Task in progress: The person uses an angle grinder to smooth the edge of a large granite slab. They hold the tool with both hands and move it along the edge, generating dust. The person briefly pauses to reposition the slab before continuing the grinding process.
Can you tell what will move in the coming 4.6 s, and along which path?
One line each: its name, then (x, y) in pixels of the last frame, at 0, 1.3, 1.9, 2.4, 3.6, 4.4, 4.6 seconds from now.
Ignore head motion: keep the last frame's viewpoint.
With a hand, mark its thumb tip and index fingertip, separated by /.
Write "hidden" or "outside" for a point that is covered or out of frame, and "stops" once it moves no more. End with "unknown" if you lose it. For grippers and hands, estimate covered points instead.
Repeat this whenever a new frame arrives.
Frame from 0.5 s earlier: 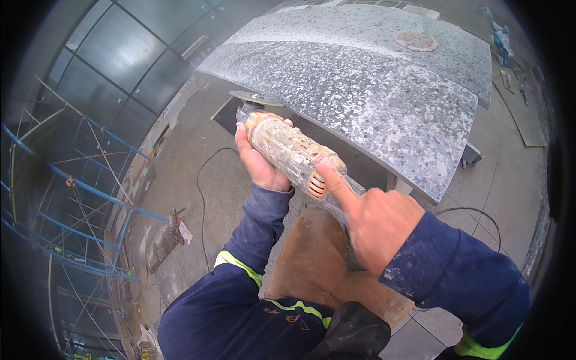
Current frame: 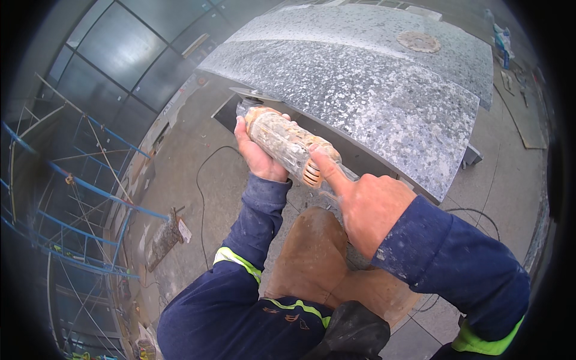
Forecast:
dusty orange angle grinder: (288, 147) (314, 177) (283, 154) (281, 138) (317, 206) (323, 212) (325, 214)
left hand: (237, 121)/(272, 112) (250, 143)/(296, 133) (239, 126)/(274, 117) (234, 117)/(266, 108) (285, 193)/(311, 183) (303, 195)/(319, 188) (301, 196)/(320, 190)
right hand: (354, 213)/(324, 146) (393, 268)/(362, 197) (365, 223)/(330, 155) (342, 199)/(310, 138) (342, 261)/(354, 246) (407, 254)/(411, 247) (450, 290)/(453, 288)

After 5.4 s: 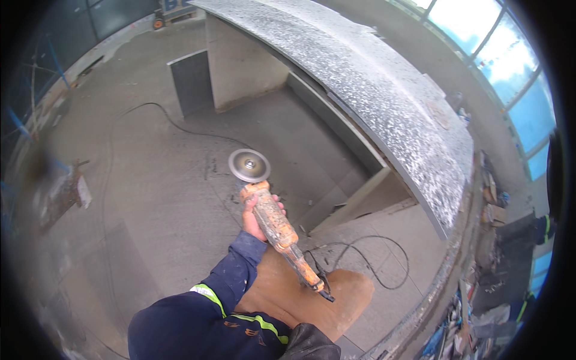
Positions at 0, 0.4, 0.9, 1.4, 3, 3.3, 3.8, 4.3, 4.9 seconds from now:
dusty orange angle grinder: (273, 221) (261, 224) (266, 237) (273, 250) (317, 255) (317, 264) (323, 262) (356, 186) (354, 177)
left hand: (251, 195)/(272, 196) (239, 196)/(255, 194) (241, 193)/(257, 193) (259, 215)/(276, 210) (292, 238)/(306, 231) (296, 248)/(313, 238) (276, 231)/(309, 220) (281, 111)/(323, 117) (283, 107)/(322, 111)
right hand: (291, 308)/(292, 311) (271, 302)/(271, 306) (302, 320)/(298, 324) (316, 333)/(310, 337) (356, 299)/(374, 274) (325, 296)/(342, 261) (345, 308)/(357, 257) (390, 266)/(403, 188) (393, 255)/(402, 180)

